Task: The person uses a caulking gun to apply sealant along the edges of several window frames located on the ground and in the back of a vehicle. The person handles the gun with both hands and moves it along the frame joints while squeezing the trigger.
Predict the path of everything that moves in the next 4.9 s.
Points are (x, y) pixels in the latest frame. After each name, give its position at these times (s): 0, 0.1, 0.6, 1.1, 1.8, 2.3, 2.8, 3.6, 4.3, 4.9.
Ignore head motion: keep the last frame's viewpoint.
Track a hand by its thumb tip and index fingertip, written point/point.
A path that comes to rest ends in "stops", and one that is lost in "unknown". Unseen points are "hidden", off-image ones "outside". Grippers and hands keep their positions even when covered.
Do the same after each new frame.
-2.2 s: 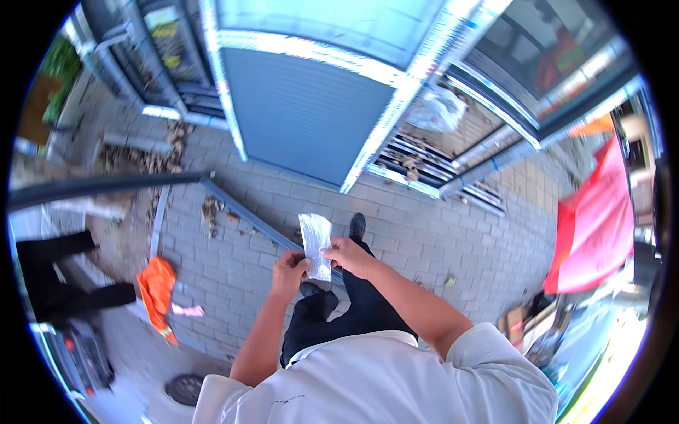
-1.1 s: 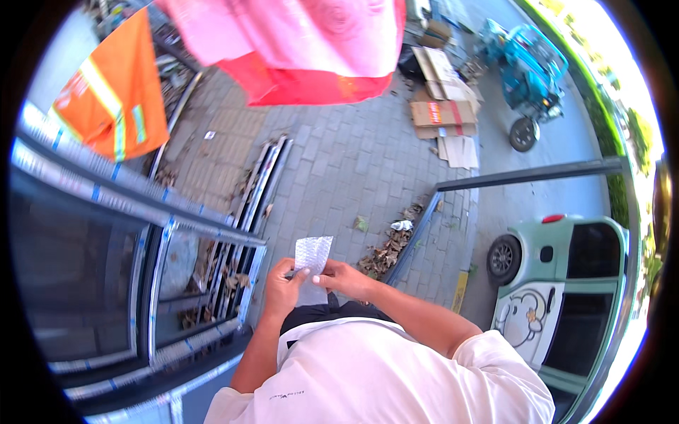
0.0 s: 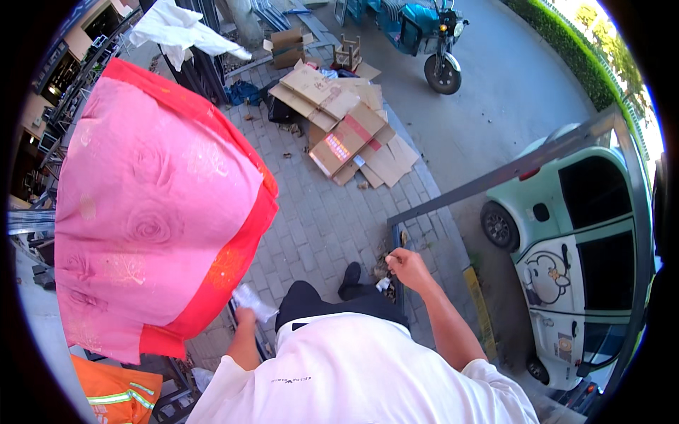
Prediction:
small clear plastic bag: (254, 302) (251, 306) (328, 157) (389, 89) (421, 74) (378, 94) (372, 53) (360, 27) (346, 26) (333, 12)
left hand: (249, 307)/(248, 302) (246, 311)/(246, 307) (326, 154)/(322, 153) (384, 87)/(381, 85) (419, 72)/(413, 74) (376, 92)/(373, 94) (372, 52)/(368, 54) (358, 26)/(355, 28) (345, 25)/(344, 27) (332, 10)/(330, 13)
right hand: (389, 258)/(390, 260) (417, 227)/(415, 231) (459, 172)/(456, 178) (467, 114)/(464, 118) (485, 96)/(483, 99) (480, 85)/(479, 87) (428, 32)/(429, 34) (428, 24)/(428, 26) (421, 26)/(419, 28) (389, 6)/(388, 8)

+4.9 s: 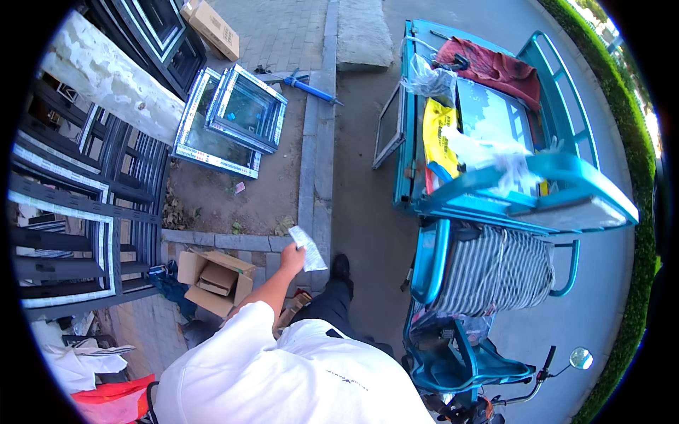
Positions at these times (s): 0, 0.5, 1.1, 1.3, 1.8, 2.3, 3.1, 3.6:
small clear plastic bag: (308, 249) (318, 185) (290, 152) (307, 125) (308, 79) (285, 96) (302, 73) (298, 94)
left hand: (305, 247)/(300, 248) (309, 186)/(308, 184) (287, 152)/(283, 157) (306, 125)/(301, 129) (304, 84)/(302, 87) (287, 107)/(287, 112) (306, 87)/(306, 90) (300, 109)/(298, 110)
right hand: (424, 336)/(417, 338) (427, 267)/(421, 271) (430, 186)/(426, 190) (428, 168)/(424, 172) (422, 111)/(420, 115) (410, 64)/(412, 67) (362, 29)/(364, 31) (342, 53)/(342, 54)

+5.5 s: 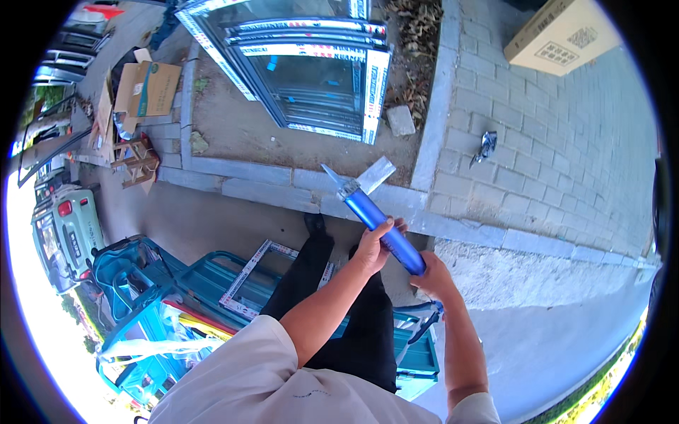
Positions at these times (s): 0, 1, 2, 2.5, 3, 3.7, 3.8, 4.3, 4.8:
blue caulking gun: (390, 235) (398, 251) (330, 282) (346, 295) (308, 283) (308, 215) (312, 214) (315, 205) (317, 201)
left hand: (391, 222)/(392, 219) (407, 284)/(412, 245) (329, 251)/(344, 243) (357, 217)/(358, 228) (338, 218)/(337, 228) (340, 177)/(337, 187) (344, 175)/(341, 186) (345, 168)/(344, 179) (347, 165)/(347, 176)
right hand: (414, 278)/(418, 261) (414, 300)/(413, 272) (339, 408)/(348, 409) (306, 390)/(320, 367) (261, 363)/(267, 338) (263, 249)/(280, 245) (268, 245)/(284, 241) (272, 231)/(287, 229) (274, 224)/(286, 220)

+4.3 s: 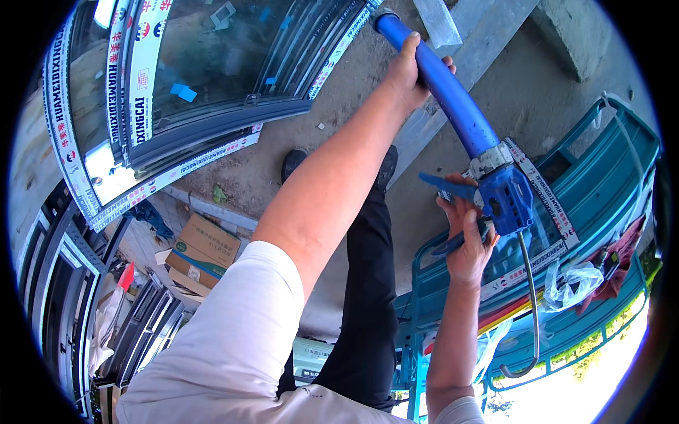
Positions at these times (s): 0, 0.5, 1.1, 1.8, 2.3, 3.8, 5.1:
blue caulking gun: (460, 109) (455, 101) (447, 101) (441, 101) (437, 104) (409, 136) (381, 163)
left hand: (411, 35)/(425, 49) (407, 30)/(421, 43) (400, 27)/(424, 45) (394, 28)/(420, 46) (390, 33)/(417, 51) (363, 66)/(391, 80) (341, 97)/(368, 111)
right hand: (473, 209)/(478, 179) (463, 197)/(463, 171) (452, 197)/(462, 170) (447, 199)/(449, 180) (443, 204)/(445, 185) (414, 234)/(425, 215) (385, 257)/(393, 243)

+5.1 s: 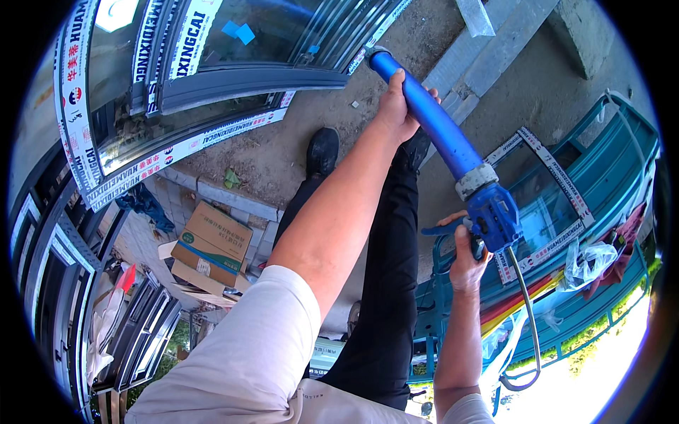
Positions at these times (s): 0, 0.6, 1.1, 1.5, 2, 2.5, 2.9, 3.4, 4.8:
blue caulking gun: (445, 134) (434, 144) (433, 148) (432, 150) (427, 155) (456, 132) (469, 112) (469, 111) (474, 110)
left hand: (396, 70)/(419, 87) (387, 81)/(412, 99) (383, 86)/(406, 102) (382, 87)/(404, 103) (374, 96)/(396, 111) (399, 86)/(408, 95) (415, 79)/(417, 85) (417, 77)/(417, 85) (410, 72)/(411, 80)
right hand: (460, 224)/(462, 212) (452, 234)/(453, 220) (452, 235)/(452, 222) (449, 237)/(451, 222) (448, 238)/(449, 225) (504, 201)/(488, 186) (530, 164)/(509, 158) (532, 159)/(512, 156) (553, 172)/(531, 170)

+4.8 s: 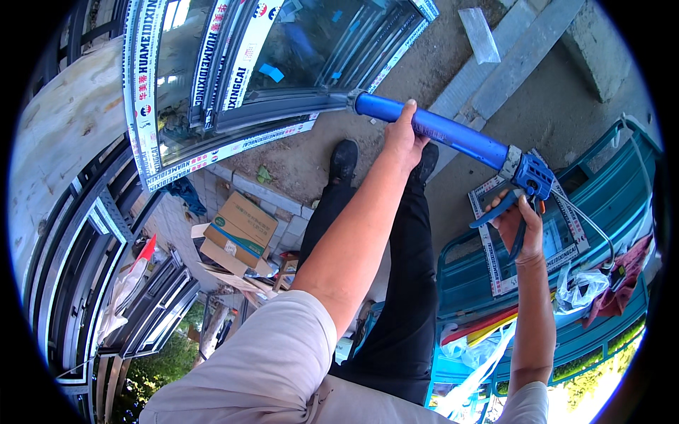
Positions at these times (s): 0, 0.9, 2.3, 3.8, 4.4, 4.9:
blue caulking gun: (459, 138) (454, 146) (444, 150) (456, 125) (457, 127) (456, 134)
left hand: (410, 102)/(413, 108) (402, 103)/(407, 110) (388, 103)/(396, 112) (384, 86)/(394, 93) (372, 86)/(386, 93) (361, 85)/(373, 92)
right hand: (524, 196)/(505, 192) (522, 219)/(495, 207) (520, 242)/(488, 229) (554, 203)/(522, 199) (568, 214)/(533, 213) (572, 232)/(534, 228)

